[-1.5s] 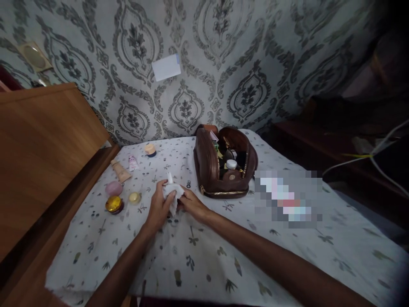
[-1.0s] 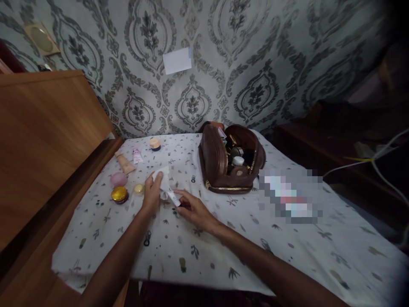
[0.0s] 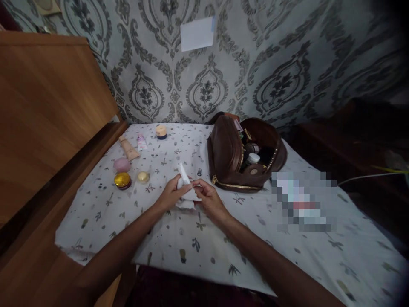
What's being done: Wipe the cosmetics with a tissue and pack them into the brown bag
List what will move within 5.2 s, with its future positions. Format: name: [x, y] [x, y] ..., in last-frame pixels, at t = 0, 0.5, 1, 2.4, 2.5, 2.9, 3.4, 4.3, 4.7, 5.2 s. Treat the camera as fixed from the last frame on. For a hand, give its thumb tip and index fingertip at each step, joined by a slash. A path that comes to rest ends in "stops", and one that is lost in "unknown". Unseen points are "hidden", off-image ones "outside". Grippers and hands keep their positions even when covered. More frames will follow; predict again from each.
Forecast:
white tissue: [187, 195] [171, 185] [182, 202] [177, 197] [176, 199] [172, 201] [170, 198] [167, 193] [165, 194] [167, 190]
slim white tube with black cap: [184, 177] [179, 188] [185, 174] [185, 169] [189, 172] [192, 185] [179, 188] [188, 179] stops
left hand: [193, 183]/[190, 179] [171, 163]/[170, 172] [196, 188]/[192, 183] [189, 182]/[186, 184] [189, 182]/[185, 187] [185, 177]/[179, 192] unknown
right hand: [189, 188]/[190, 187] [183, 200]/[180, 193] [190, 191]/[195, 189] [190, 190]/[194, 192] [194, 185]/[194, 186] [199, 180]/[199, 182] [187, 192]/[192, 198] [199, 181]/[200, 186] [201, 180]/[201, 186] [203, 178]/[203, 185]

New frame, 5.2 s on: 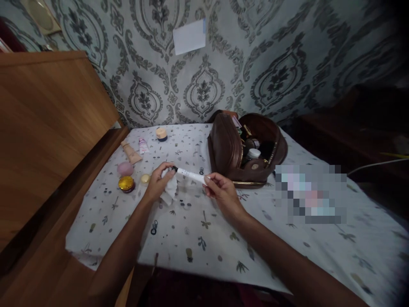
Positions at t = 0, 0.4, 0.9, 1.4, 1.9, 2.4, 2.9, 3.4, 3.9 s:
white tissue: [169, 190] [167, 193] [166, 194] [169, 194] [176, 198] [231, 184] hidden hidden hidden
slim white tube with black cap: [191, 176] [189, 176] [189, 178] [191, 178] [199, 177] [309, 136] [262, 100] hidden hidden
left hand: [174, 170]/[174, 169] [170, 166]/[170, 177] [173, 167]/[171, 178] [178, 170]/[174, 176] [185, 174]/[178, 174] [241, 161]/[231, 156] [237, 164]/[232, 156] stops
right hand: [204, 176]/[205, 183] [202, 177]/[204, 184] [202, 178]/[204, 184] [205, 178]/[206, 185] [219, 176]/[219, 183] [342, 118]/[323, 133] [270, 89]/[266, 95] [238, 111]/[235, 116] [240, 119]/[231, 122]

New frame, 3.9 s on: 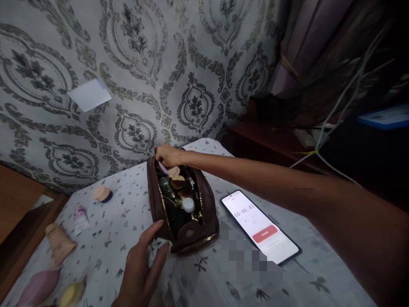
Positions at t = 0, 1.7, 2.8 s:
left hand: [161, 243]/[160, 223] [165, 253]/[162, 222] [122, 262]/[127, 251]
right hand: [165, 162]/[160, 167] [161, 166]/[155, 166] [162, 150]/[151, 142]

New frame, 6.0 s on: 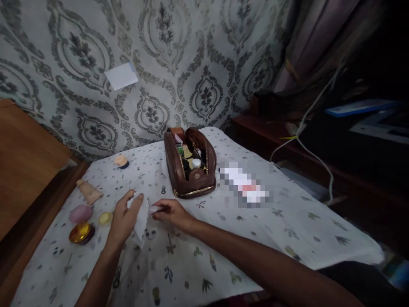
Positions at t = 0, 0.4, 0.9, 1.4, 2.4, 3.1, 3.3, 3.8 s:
white tissue: [141, 218] [135, 212] [145, 210] [152, 208] [143, 236] [142, 241] [141, 235] [127, 218]
pink and white tube: [150, 210] [134, 220] [137, 207] [139, 196] [136, 206] [142, 221] [144, 215] [138, 213]
left hand: [143, 192]/[137, 203] [123, 193]/[137, 196] [137, 204]/[143, 198] [151, 207]/[154, 204] [135, 201]/[148, 212] [145, 207]/[149, 199] [144, 206]/[149, 206] [131, 201]/[133, 204]
right hand: [151, 218]/[152, 210] [145, 220]/[148, 218] [146, 219]/[149, 218] [148, 217]/[146, 203] [141, 226]/[148, 235] [150, 206]/[152, 197] [150, 205]/[154, 195] [149, 212]/[157, 203]

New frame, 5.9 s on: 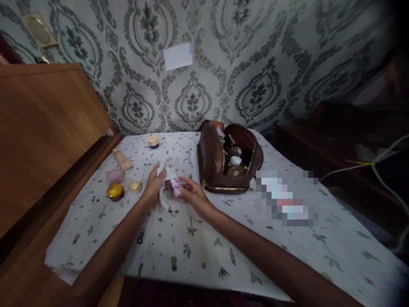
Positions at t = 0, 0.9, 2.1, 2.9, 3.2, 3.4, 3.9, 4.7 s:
white tissue: [164, 188] [200, 156] [189, 141] [214, 151] [208, 153] [205, 154] [204, 158] [150, 146]
pink and white tube: [174, 185] [214, 166] [224, 160] [248, 142] [235, 147] [234, 145] [230, 147] [231, 153]
left hand: [169, 169]/[167, 166] [212, 153]/[205, 148] [197, 140]/[194, 137] [218, 151]/[218, 149] [211, 154]/[212, 151] [208, 157]/[209, 154] [206, 160]/[208, 157] [153, 132]/[153, 136]
right hand: [178, 187]/[178, 178] [235, 172]/[231, 159] [259, 175]/[255, 160] [262, 141]/[254, 142] [244, 142]/[240, 143] [242, 139]/[239, 140] [235, 141]/[237, 141] [244, 133]/[238, 139]

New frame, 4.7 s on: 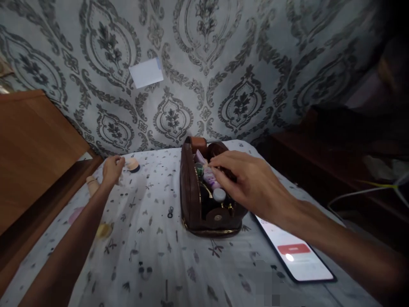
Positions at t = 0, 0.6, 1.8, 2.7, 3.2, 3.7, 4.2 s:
white tissue: [120, 176] [133, 165] [121, 257] [134, 243] [124, 241] [137, 256] [152, 237]
beige bottle with dark blue cap: [133, 165] [140, 167] [130, 257] [144, 243] [142, 240] [146, 246] hidden
left hand: [123, 158]/[125, 163] [142, 164]/[139, 160] [137, 229]/[141, 224] [148, 259]/[148, 218] [111, 216]/[137, 211] [140, 237]/[156, 227] [152, 254]/[162, 235]
right hand: [214, 168]/[209, 174] [164, 243]/[157, 233] [127, 276]/[139, 237] [155, 223]/[147, 244] [142, 248]/[153, 230] [145, 256]/[149, 230] [149, 255]/[148, 233]

